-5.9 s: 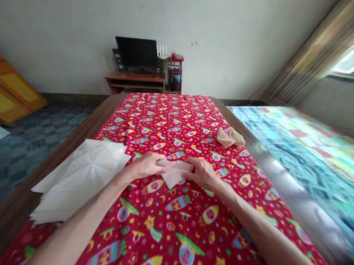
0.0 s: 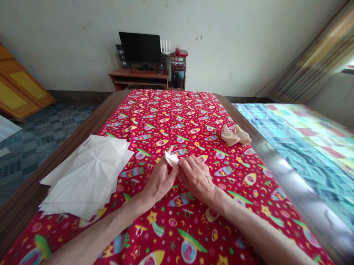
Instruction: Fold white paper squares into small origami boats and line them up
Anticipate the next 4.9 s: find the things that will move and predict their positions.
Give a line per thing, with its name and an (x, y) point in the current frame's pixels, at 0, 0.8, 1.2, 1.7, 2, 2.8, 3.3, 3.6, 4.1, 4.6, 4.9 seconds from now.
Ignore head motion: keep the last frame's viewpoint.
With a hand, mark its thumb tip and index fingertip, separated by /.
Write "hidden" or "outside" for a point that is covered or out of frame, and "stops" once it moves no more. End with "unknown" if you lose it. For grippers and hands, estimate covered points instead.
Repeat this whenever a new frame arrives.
folded white origami paper: (172, 158) (178, 169) stops
left hand: (178, 163)/(177, 147) (168, 163)/(176, 162) (172, 169)/(180, 161) (176, 173)/(181, 170) (175, 179)/(181, 181) (171, 178)/(174, 172) (167, 180)/(171, 174) (174, 175)/(176, 175) (172, 168)/(171, 172) (180, 173)/(182, 174) (176, 167)/(173, 171)
right hand: (180, 166)/(180, 168) (187, 166)/(183, 162) (188, 169)/(186, 169) (190, 170)/(186, 169) (190, 170)/(186, 169) (189, 177)/(184, 174) (189, 176)/(184, 174) (188, 174)/(184, 174) (187, 168)/(187, 171) (186, 171)/(185, 172) (187, 167)/(188, 169)

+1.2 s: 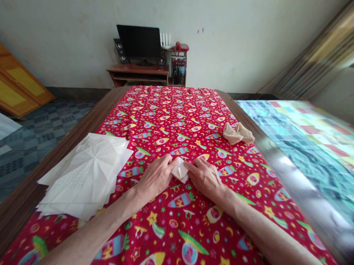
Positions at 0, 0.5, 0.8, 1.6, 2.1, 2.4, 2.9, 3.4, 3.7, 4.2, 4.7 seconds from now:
left hand: (172, 169)/(181, 160) (177, 173)/(182, 170) (176, 179)/(182, 181) (172, 177)/(174, 171) (168, 180)/(172, 174) (174, 175)/(176, 175) (173, 167)/(172, 171) (181, 173)/(182, 173) (176, 167)/(173, 171) (176, 167)/(169, 169) (176, 176)/(185, 170)
right hand: (189, 168)/(186, 168) (191, 169)/(187, 168) (191, 169)/(187, 168) (190, 177)/(185, 174) (190, 176)/(185, 174) (189, 174)/(185, 173) (188, 167)/(188, 170) (187, 171)/(186, 172) (188, 166)/(189, 169) stops

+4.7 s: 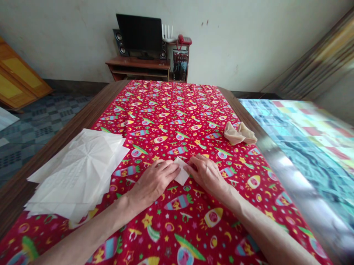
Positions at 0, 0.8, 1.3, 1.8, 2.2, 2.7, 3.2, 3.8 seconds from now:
folded white origami paper: (181, 171) (177, 170) (178, 171) (181, 170) (180, 155) (176, 167) stops
left hand: (174, 177)/(183, 170) (159, 182)/(176, 170) (161, 172)/(169, 169) (177, 161)/(170, 170) (177, 158)/(179, 160) (172, 163)/(173, 150) (166, 173)/(175, 173) (159, 180)/(177, 179)
right hand: (187, 166)/(191, 169) (192, 180)/(178, 170) (200, 183)/(185, 171) (179, 176)/(179, 163) (185, 160)/(179, 157) (186, 162)/(186, 165) (187, 171)/(179, 167) (188, 183)/(181, 176)

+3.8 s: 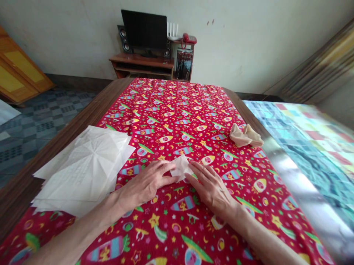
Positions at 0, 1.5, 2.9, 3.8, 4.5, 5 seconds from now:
left hand: (165, 180)/(183, 180) (172, 174)/(181, 167) (174, 162)/(169, 167) (173, 175)/(189, 167) (167, 178)/(184, 168) (169, 177)/(179, 167)
right hand: (194, 185)/(187, 177) (185, 180)/(183, 175) (191, 167)/(193, 172) (189, 167)/(192, 171) (191, 167)/(196, 172) (190, 169)/(197, 172)

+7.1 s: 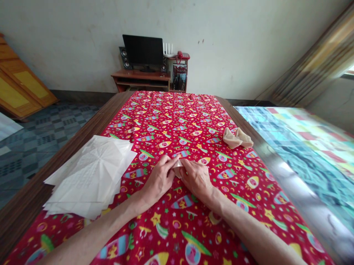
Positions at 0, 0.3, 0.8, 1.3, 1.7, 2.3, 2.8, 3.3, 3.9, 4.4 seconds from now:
left hand: (173, 167)/(182, 155) (173, 170)/(182, 162) (171, 171)/(180, 161) (171, 172)/(180, 163) (173, 173)/(179, 169) (174, 173)/(172, 177) (175, 170)/(170, 173) (173, 171)/(167, 173) (171, 162)/(171, 166) (178, 165)/(177, 167)
right hand: (182, 167)/(181, 169) (186, 168)/(182, 163) (185, 168)/(179, 165) (183, 170)/(179, 164) (185, 173)/(180, 167) (185, 172)/(184, 173) (184, 169)/(187, 172) (185, 170)/(189, 172) (182, 172)/(188, 182) (187, 167)/(184, 168)

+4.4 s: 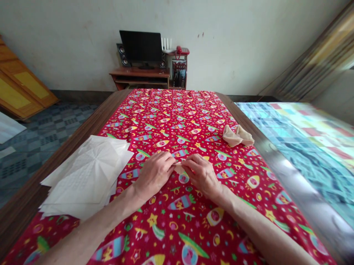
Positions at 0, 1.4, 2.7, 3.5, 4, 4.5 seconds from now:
folded white origami paper: (179, 168) (181, 171) (181, 171) (182, 172) stops
left hand: (175, 165)/(175, 167) (176, 170)/(173, 171) (178, 168)/(171, 168) (182, 164)/(180, 166) (181, 166)/(182, 168) (185, 166)/(185, 168)
right hand: (184, 167)/(181, 168) (188, 169)/(189, 175) (185, 169)/(191, 171) (188, 171)/(192, 172) (187, 172)/(188, 172) (188, 168)/(188, 171)

